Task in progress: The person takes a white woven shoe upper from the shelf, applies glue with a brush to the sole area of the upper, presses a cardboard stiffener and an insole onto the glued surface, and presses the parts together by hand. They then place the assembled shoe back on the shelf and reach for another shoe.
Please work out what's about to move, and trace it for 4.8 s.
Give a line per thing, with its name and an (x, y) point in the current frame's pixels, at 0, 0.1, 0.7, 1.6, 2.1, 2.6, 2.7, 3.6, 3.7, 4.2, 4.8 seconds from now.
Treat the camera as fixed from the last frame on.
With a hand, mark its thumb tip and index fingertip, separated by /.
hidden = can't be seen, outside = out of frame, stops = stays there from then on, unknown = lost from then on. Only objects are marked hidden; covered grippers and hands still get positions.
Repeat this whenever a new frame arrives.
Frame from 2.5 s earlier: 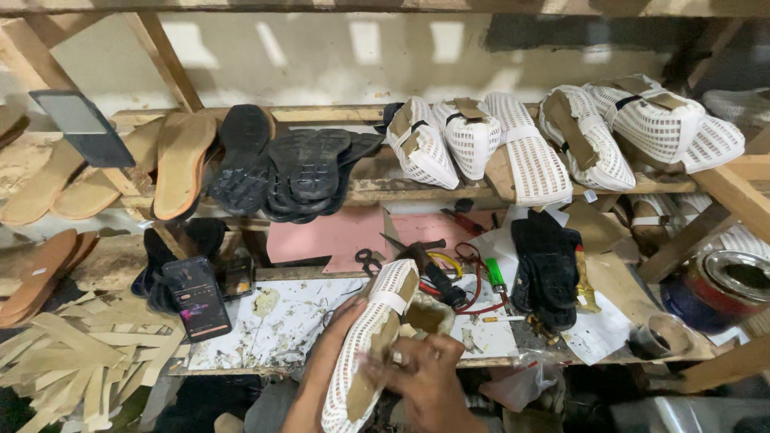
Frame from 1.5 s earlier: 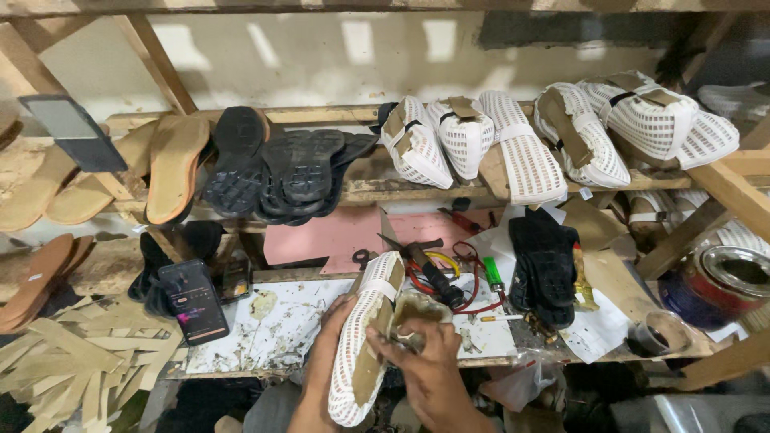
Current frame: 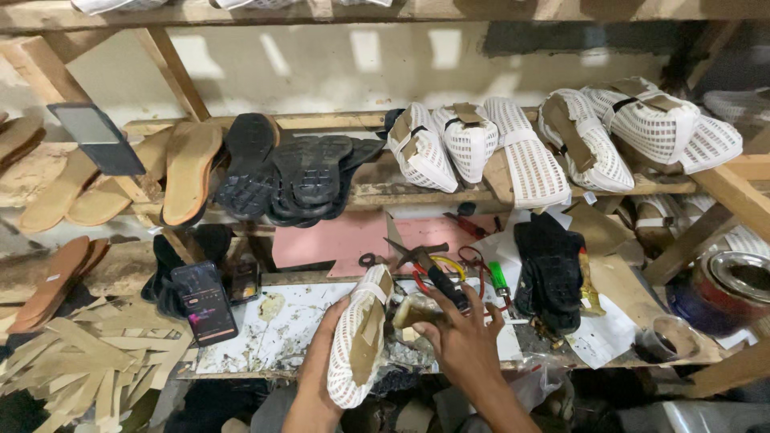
white woven shoe with brown insole: (360, 337) (358, 335) (367, 336) (359, 331) (364, 334) (355, 290) (350, 289) (319, 324) (327, 326) (379, 329) (378, 329)
left hand: (340, 302)/(364, 294) (342, 300)/(365, 293) (356, 299)/(366, 292) (349, 294)/(324, 302) (351, 294)/(371, 293) (335, 312)/(329, 289) (357, 324)/(324, 288) (346, 353)/(321, 317) (355, 357)/(331, 317) (366, 359)/(365, 300) (368, 364)/(364, 300)
right hand: (417, 332)/(424, 311) (422, 331)/(429, 316) (403, 377)/(375, 337) (400, 387)/(369, 373) (404, 373)/(364, 366) (345, 319)/(390, 265) (342, 302)/(394, 236) (431, 334)/(435, 318) (438, 330)/(440, 317) (422, 373)/(396, 330) (408, 348)/(389, 332)

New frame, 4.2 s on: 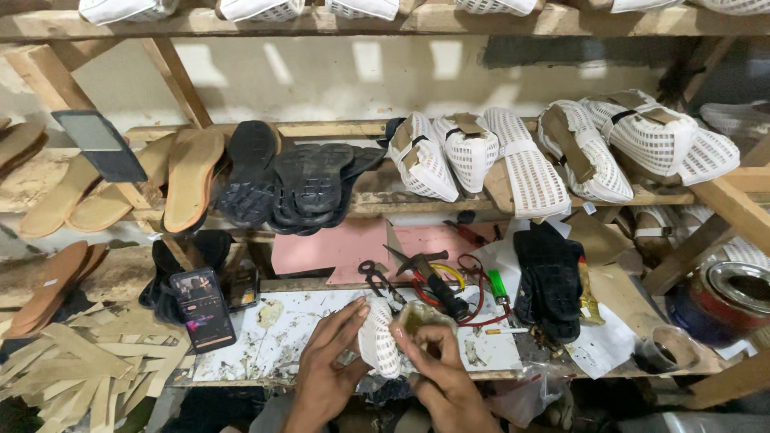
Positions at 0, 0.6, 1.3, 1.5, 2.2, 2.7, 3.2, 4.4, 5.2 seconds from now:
white woven shoe with brown insole: (379, 337) (377, 337) (369, 335) (371, 334) (356, 322) (364, 356) (390, 367) (380, 369) (367, 371)
left hand: (365, 367)/(365, 308) (368, 372)/(364, 308) (364, 369)/(356, 307) (368, 368)/(355, 304) (375, 360)/(357, 316) (336, 323)/(346, 304) (377, 347)/(384, 320) (360, 336)/(388, 341) (346, 329)/(384, 332)
right hand: (421, 382)/(396, 338) (408, 356)/(388, 341) (421, 352)/(393, 346) (403, 361)/(377, 350) (414, 359)/(370, 326) (429, 337)/(436, 326) (437, 343)/(414, 296) (429, 353)/(392, 347) (424, 355)/(384, 336)

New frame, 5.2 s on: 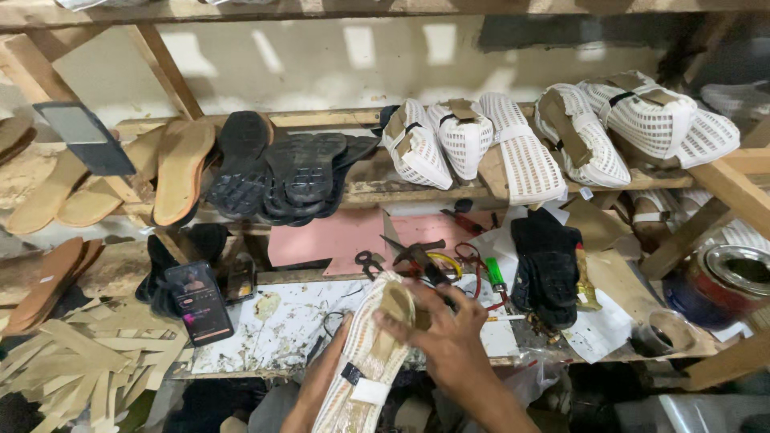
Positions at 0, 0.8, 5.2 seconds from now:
white woven shoe with brown insole: (366, 361) (380, 339) hidden
left hand: (343, 319)/(382, 322) (325, 332)/(372, 316) (93, 73)/(36, 30)
right hand: (421, 343)/(381, 325) (399, 373)/(416, 317) (373, 212)/(387, 167)

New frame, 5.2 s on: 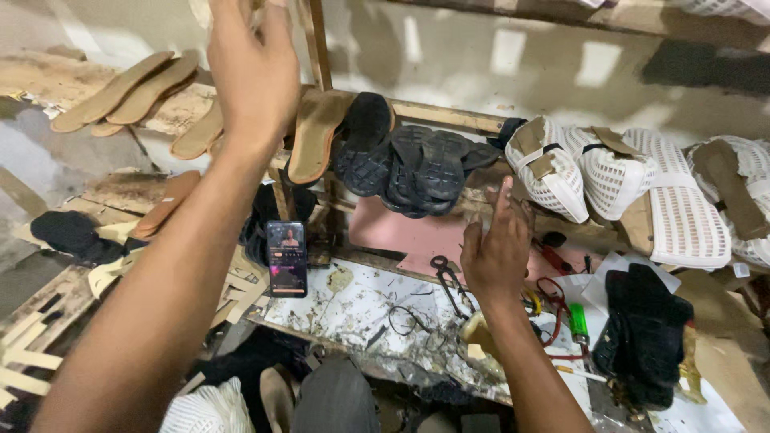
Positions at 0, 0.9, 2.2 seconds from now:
left hand: (290, 35)/outside (325, 175)/(322, 136) (391, 339)/(391, 313)
right hand: (476, 221)/(510, 180) (481, 223)/(509, 185) (469, 272)/(494, 233)

